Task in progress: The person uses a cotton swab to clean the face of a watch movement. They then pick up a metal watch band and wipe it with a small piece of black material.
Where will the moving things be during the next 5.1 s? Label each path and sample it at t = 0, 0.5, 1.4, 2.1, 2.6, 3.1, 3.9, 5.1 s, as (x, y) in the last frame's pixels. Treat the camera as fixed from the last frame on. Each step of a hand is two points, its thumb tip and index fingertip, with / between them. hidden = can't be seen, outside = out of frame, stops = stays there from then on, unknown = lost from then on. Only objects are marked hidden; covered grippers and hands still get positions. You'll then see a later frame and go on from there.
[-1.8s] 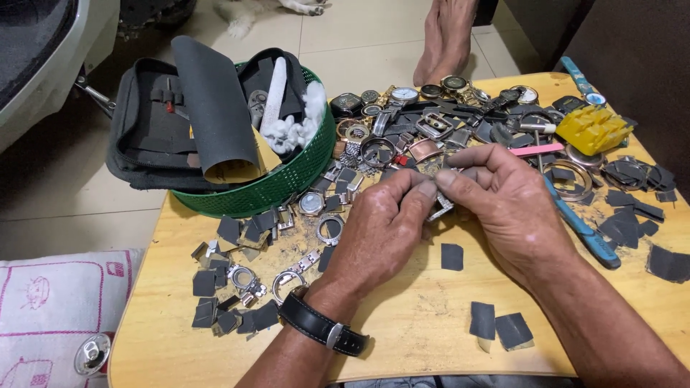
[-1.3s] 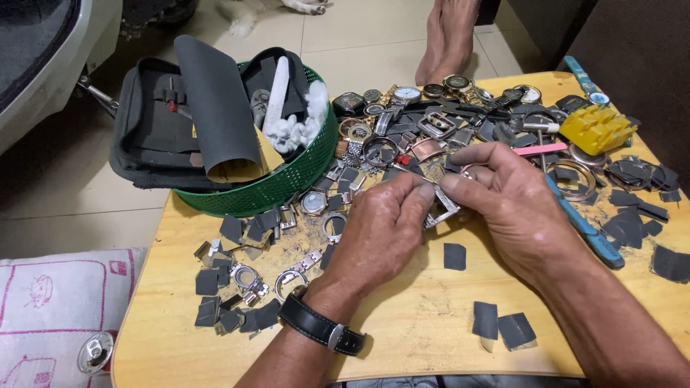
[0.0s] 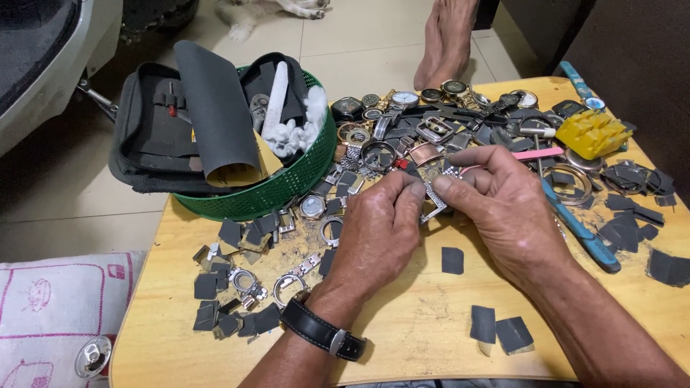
silver metal watch band with square case: (436, 198) (438, 203) (431, 184) (433, 185) (442, 194) (443, 208) (436, 207) (437, 198)
left hand: (420, 191)/(425, 205) (422, 195)/(427, 209) (412, 186)/(418, 194) (414, 187)/(421, 195) (417, 190)/(427, 203) (424, 202)/(426, 222) (422, 201)/(428, 216) (423, 196)/(426, 215)
right hand: (445, 185)/(452, 157) (443, 188)/(447, 157) (447, 181)/(453, 151) (452, 176)/(455, 152) (462, 176)/(460, 153) (450, 187)/(443, 169) (447, 196)/(441, 176) (452, 186)/(442, 171)

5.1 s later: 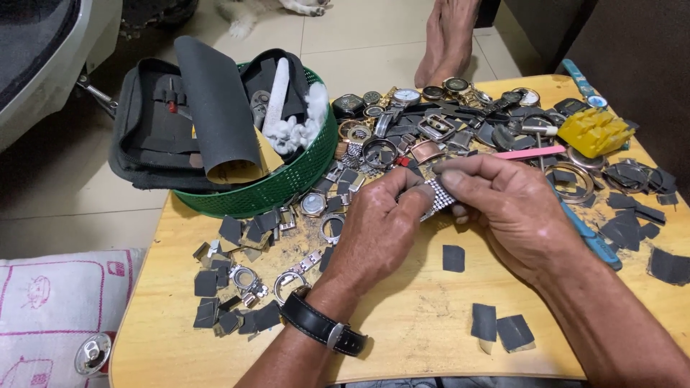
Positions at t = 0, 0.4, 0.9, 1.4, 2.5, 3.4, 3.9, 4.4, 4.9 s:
silver metal watch band with square case: (439, 195) (438, 196) (443, 195) (442, 194) (428, 182) (435, 189) (443, 199) (439, 210) (436, 209)
left hand: (425, 193)/(427, 212) (423, 192)/(427, 209) (426, 193)/(429, 211) (427, 191)/(429, 209) (413, 184)/(422, 195) (421, 185)/(426, 205) (428, 195)/(440, 195) (430, 196)/(438, 197) (426, 193)/(431, 200)
right hand: (454, 183)/(443, 168) (455, 190)/(450, 159) (452, 177)/(453, 162) (451, 175)/(452, 153) (446, 183)/(450, 148) (446, 180)/(459, 148) (455, 170)/(463, 151) (438, 181)/(437, 166) (436, 187)/(439, 158)

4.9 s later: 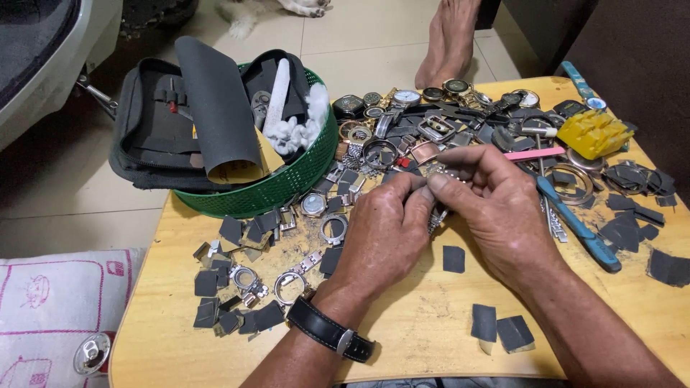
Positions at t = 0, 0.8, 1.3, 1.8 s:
right hand: (439, 188)/(442, 159) (440, 183)/(450, 155) (439, 191)/(450, 155) (449, 167)/(454, 155)

